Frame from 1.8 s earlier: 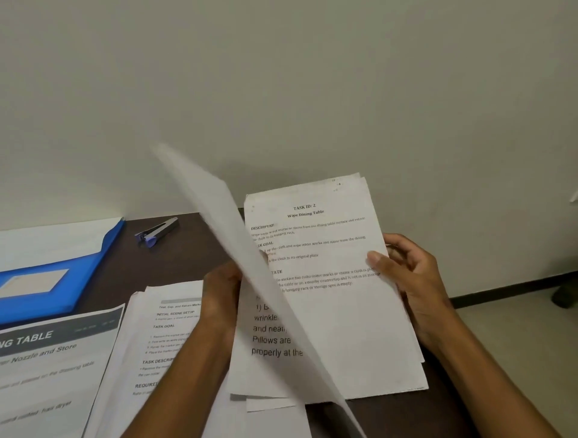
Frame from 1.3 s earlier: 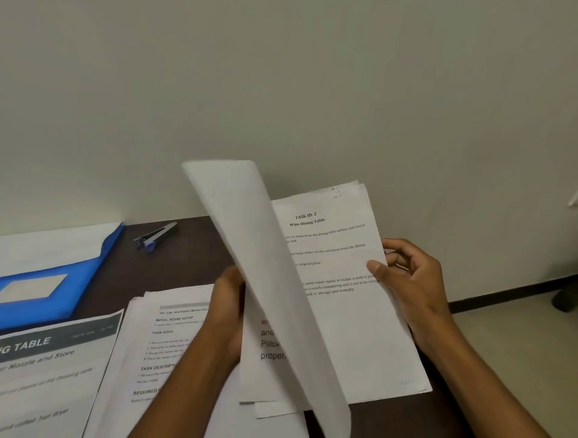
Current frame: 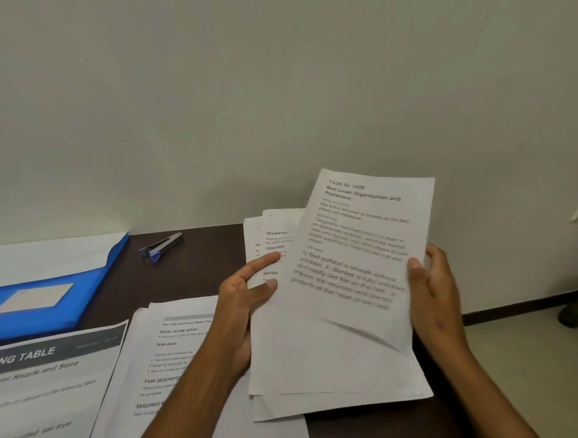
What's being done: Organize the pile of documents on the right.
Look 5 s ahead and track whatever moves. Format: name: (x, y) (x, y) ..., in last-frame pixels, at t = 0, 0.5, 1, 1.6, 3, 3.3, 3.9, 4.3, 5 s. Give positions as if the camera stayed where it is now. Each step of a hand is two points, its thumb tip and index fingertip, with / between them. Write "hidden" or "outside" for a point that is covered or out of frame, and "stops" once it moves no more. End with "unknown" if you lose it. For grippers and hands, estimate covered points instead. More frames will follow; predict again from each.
stack of printed task sheets: (330, 321) (329, 288) (334, 299) (338, 310) (323, 297) (331, 294) (342, 311) (323, 301) (319, 295)
Bed Linen Organization sheet: (359, 257) (446, 249) (407, 224) hidden hidden hidden hidden hidden hidden
Wipe Dining Table sheet: (321, 348) (325, 270) (334, 294) (340, 310) (465, 247) (445, 239) hidden hidden hidden
Replace Shoelaces sheet: hidden hidden hidden hidden (329, 306) (335, 303) (344, 320) (330, 313) (440, 254)
left hand: (281, 286)/(282, 260) (269, 278)/(269, 248) (282, 286)/(282, 258) (287, 291)/(291, 261) (270, 272)/(277, 262) (272, 273)/(282, 259) (290, 277)/(300, 271) (274, 270)/(281, 263) (264, 266)/(277, 258)
right hand: (417, 259)/(413, 249) (476, 276)/(469, 269) (403, 264)/(392, 250) (391, 264)/(378, 274) (501, 274)/(497, 281) (462, 261)/(456, 264) (396, 256)/(385, 274) (376, 275)/(376, 260) (467, 278)/(458, 283)

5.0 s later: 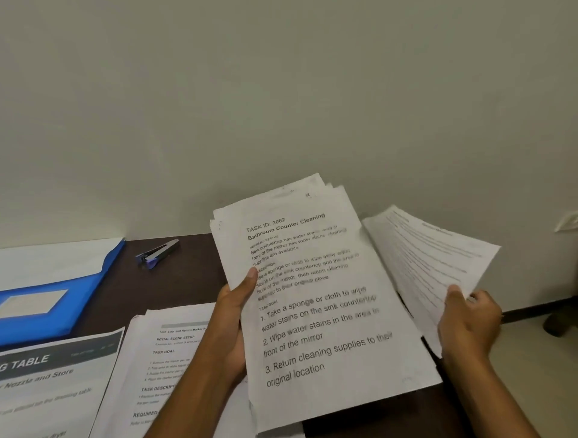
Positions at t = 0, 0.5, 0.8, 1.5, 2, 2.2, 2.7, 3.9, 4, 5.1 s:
stack of printed task sheets: (316, 303) (332, 313) (334, 319) (332, 313) (346, 311) (349, 276) (375, 257) (395, 263) (393, 259) (328, 299)
Replace Shoelaces sheet: (432, 264) (403, 250) (398, 245) hidden hidden hidden hidden hidden hidden hidden
Bathroom Counter Cleaning sheet: (321, 305) (333, 317) (334, 322) (334, 318) (348, 314) (351, 286) (377, 265) (394, 270) (392, 266) (328, 299)
left hand: (263, 273)/(275, 266) (274, 279)/(284, 273) (280, 282)/(287, 275) (276, 277)/(284, 274) (296, 267)/(282, 239) (303, 253)/(294, 228) (333, 262)/(336, 239) (340, 269)/(348, 234) (338, 259)/(346, 226) (287, 289)/(298, 281)
right hand: (457, 287)/(449, 292) (406, 274)/(397, 272) (399, 272)/(389, 266) (385, 278)/(369, 270) (394, 274)/(379, 255) (403, 260)/(394, 237) (428, 274)/(421, 251) (441, 268)/(429, 245) (439, 267)/(429, 242) (369, 276)/(364, 265)

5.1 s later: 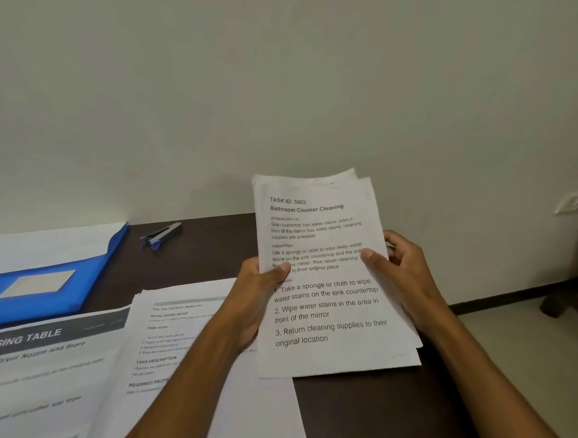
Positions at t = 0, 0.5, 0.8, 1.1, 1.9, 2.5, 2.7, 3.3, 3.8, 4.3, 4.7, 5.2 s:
stack of printed task sheets: (329, 275) (325, 273) (324, 277) (321, 277) (311, 269) (320, 278) (315, 276) (320, 281) (315, 278) (314, 279) (309, 275) (312, 272)
Bathroom Counter Cleaning sheet: (329, 275) (325, 273) (327, 277) (331, 272) (423, 231) (390, 234) (388, 236) hidden hidden hidden hidden hidden
Wipe the Coffee Table sheet: hidden hidden hidden hidden (311, 271) (319, 280) (314, 278) (320, 282) (317, 278) (326, 275) (414, 232) (412, 228)
left hand: (289, 266)/(299, 259) (275, 252)/(290, 247) (275, 251)/(289, 247) (271, 250)/(285, 243) (261, 249)/(277, 243) (269, 250)/(283, 244) (267, 250)/(280, 240) (274, 253)/(287, 244) (269, 249)/(281, 242) (263, 249)/(277, 241) (258, 246)/(272, 239) (258, 246)/(274, 240)
right hand: (369, 253)/(363, 242) (372, 253)/(366, 244) (374, 255)/(376, 244) (380, 252)/(373, 244) (449, 250)/(437, 248) (394, 247)/(381, 242) (392, 250)/(379, 246) (386, 239)/(357, 252) (365, 259)/(362, 245) (376, 250)/(368, 239) (454, 250)/(443, 246) (435, 246)/(424, 243)

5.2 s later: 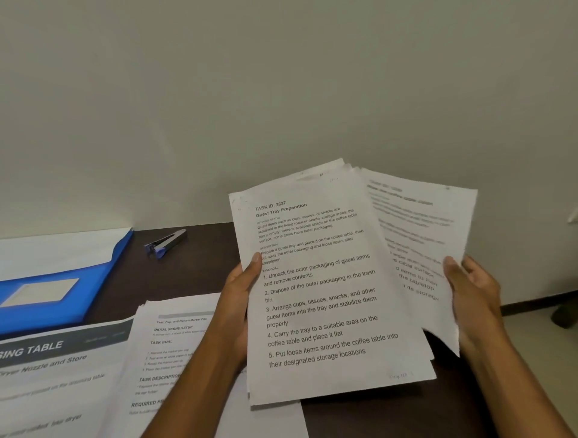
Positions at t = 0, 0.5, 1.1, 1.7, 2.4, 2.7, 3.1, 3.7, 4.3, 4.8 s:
stack of printed task sheets: (321, 284) (330, 291) (328, 291) (322, 291) (327, 292) (331, 292) (330, 294) (335, 298) (337, 299) (326, 309)
Wipe the Coffee Table sheet: (424, 239) (393, 215) hidden hidden hidden hidden hidden hidden hidden hidden
Guest Tray Preparation sheet: (322, 287) (330, 293) (329, 293) (448, 248) (411, 245) hidden hidden hidden hidden hidden
left hand: (265, 257)/(281, 250) (273, 259)/(289, 253) (272, 258)/(286, 254) (266, 258)/(280, 253) (269, 258)/(283, 254) (271, 259)/(285, 254) (274, 259)/(287, 255) (279, 266)/(259, 228) (283, 262)/(271, 241) (273, 276)/(281, 263)
right hand: (448, 259)/(437, 255) (398, 253)/(380, 251) (377, 269)/(375, 256) (492, 272)/(481, 272) (419, 259)/(411, 251) (388, 258)/(374, 256) (385, 256)/(367, 260) (381, 266)/(387, 245) (385, 263)/(379, 261) (389, 257)/(378, 248)

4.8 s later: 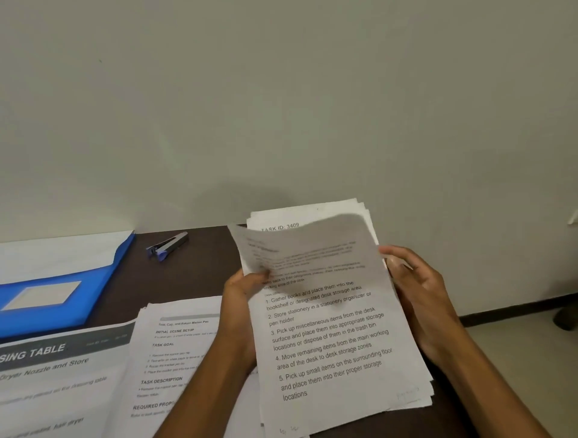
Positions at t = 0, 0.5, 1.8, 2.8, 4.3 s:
Bed Linen Organization sheet: (303, 215) (319, 248) hidden hidden hidden
left hand: (274, 278)/(282, 266) (267, 278)/(278, 276) (275, 269)/(284, 258) (275, 274)/(285, 260) (268, 281)/(275, 279)
right hand: (389, 259)/(378, 250) (372, 274)/(385, 243) (382, 274)/(373, 268) (381, 270)/(363, 269) (396, 262)/(400, 265)

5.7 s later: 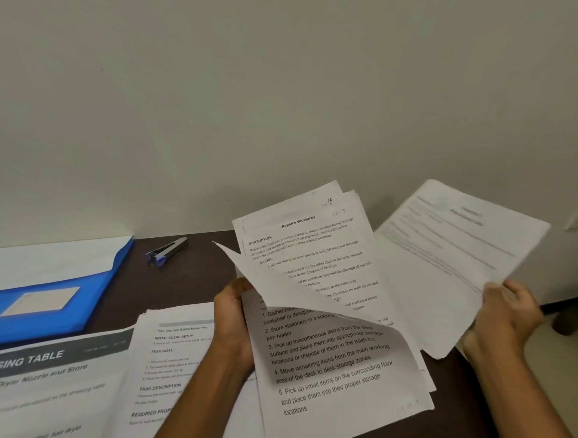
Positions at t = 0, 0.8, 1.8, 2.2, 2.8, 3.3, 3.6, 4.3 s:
stack of printed task sheets: (323, 312) (343, 322) (338, 324) (335, 319) (343, 317) (347, 317) (353, 320) (341, 321)
Replace Shoelaces sheet: (312, 253) (339, 268) (361, 266) (473, 252) (432, 254) (409, 228) hidden hidden
Bathroom Counter Cleaning sheet: hidden hidden hidden (332, 272) (341, 276) (350, 279) (358, 281) (356, 258)
left hand: (263, 281)/(273, 281) (283, 286)/(298, 285) (278, 282)/(292, 276) (270, 280)/(285, 287) (272, 276)/(291, 281) (282, 280)/(299, 285) (301, 288)/(308, 283) (281, 282)/(291, 271)
right hand: (490, 289)/(496, 275) (405, 257)/(386, 267) (412, 263)/(409, 259) (522, 295)/(506, 290) (458, 263)/(450, 257) (420, 257)/(408, 256) (412, 259)/(398, 265) (394, 275)/(388, 261)

